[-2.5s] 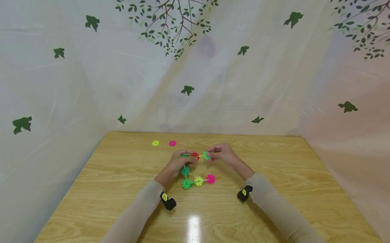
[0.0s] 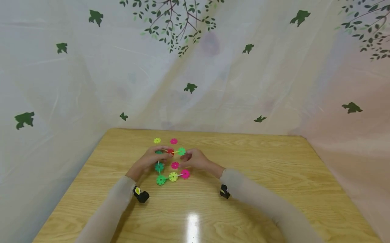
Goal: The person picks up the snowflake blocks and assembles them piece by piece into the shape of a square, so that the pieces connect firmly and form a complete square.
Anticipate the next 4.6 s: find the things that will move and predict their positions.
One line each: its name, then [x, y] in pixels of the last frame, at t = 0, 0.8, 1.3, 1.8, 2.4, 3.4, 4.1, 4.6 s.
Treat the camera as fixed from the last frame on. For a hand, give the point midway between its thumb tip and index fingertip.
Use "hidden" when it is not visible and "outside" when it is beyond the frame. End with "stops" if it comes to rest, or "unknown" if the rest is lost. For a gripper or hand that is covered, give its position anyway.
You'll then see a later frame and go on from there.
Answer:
multicolored snowflake block frame: [168, 167] [168, 168] [181, 166] [193, 165] [199, 165] [202, 165] stops
pink snowflake block: [175, 165] [181, 161] [194, 150] [198, 146] [199, 146] stops
left hand: [172, 154] [174, 153] [180, 150] [190, 149] [191, 150] stops
right hand: [181, 164] [182, 162] [194, 151] [198, 147] stops

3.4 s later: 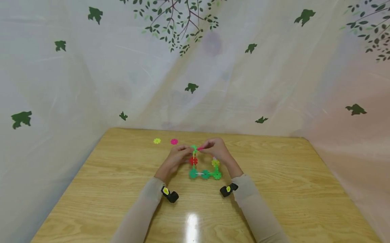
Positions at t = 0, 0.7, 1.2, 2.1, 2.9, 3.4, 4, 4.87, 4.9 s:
multicolored snowflake block frame: [203, 167] [203, 168] [203, 168] [203, 170] [198, 174] stops
pink snowflake block: [200, 149] [201, 150] [201, 150] [199, 152] [194, 157] stops
pink snowflake block: [174, 142] [174, 142] [174, 142] [174, 142] [174, 142] [174, 142] [177, 145] [192, 146] [192, 146]
left hand: [194, 150] [195, 151] [195, 151] [193, 153] [188, 157] stops
right hand: [200, 150] [201, 151] [200, 151] [199, 148] [182, 137] [174, 141] [178, 145] [192, 146] [193, 146]

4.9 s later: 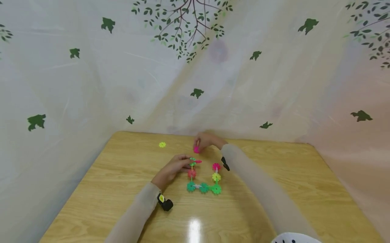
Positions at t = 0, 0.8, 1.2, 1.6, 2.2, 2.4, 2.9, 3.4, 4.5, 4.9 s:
multicolored snowflake block frame: [203, 179] [204, 170] [204, 171] [205, 171] [205, 172] [205, 173] [204, 173] stops
pink snowflake block: [197, 150] [205, 150] [205, 154] [203, 156] [204, 157] [203, 158] [203, 159] [203, 157] [202, 158] [199, 158]
right hand: [197, 150] [205, 149] [205, 153] [204, 154] [204, 156] [204, 155] [204, 156] [203, 155] stops

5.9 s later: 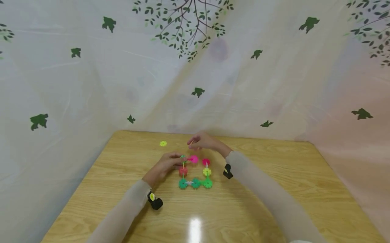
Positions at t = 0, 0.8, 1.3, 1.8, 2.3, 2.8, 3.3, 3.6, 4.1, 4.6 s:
yellow snowflake block: [163, 144] [163, 144] [163, 144] [167, 146] [178, 147] [192, 148] [200, 148] [202, 152] [202, 157] [202, 157]
left hand: [186, 159] [186, 160] [186, 161] [186, 161] [187, 161] [187, 159] [189, 157] [192, 159] [194, 158] [195, 158]
right hand: [189, 146] [169, 141] [164, 144] [168, 147] [179, 148] [193, 148] [200, 147] [203, 152] [204, 158] [203, 158]

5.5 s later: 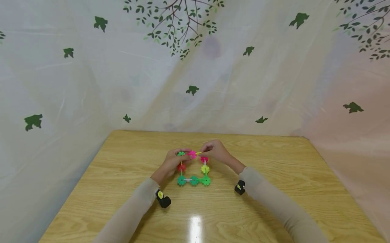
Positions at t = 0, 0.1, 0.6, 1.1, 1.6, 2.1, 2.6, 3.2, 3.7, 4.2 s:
right hand: [200, 154] [200, 154] [201, 155] [199, 156] [204, 152] [203, 155] [204, 154] [203, 152] [205, 152] [207, 151]

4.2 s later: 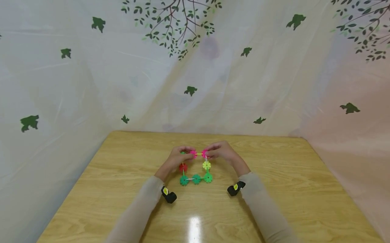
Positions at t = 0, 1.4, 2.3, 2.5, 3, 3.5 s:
multicolored snowflake block frame: [195, 167] [198, 165] [199, 163] [200, 162] [203, 162] [202, 159]
pink snowflake block: [193, 153] [196, 152] [198, 151] [200, 150] stops
yellow snowflake block: [199, 154] [201, 153] [204, 151] [206, 150] stops
left hand: [196, 153] [198, 152] [194, 149] [192, 149] [191, 148] [190, 146]
right hand: [206, 152] [207, 150] [210, 148] [212, 148] [215, 147] [214, 146]

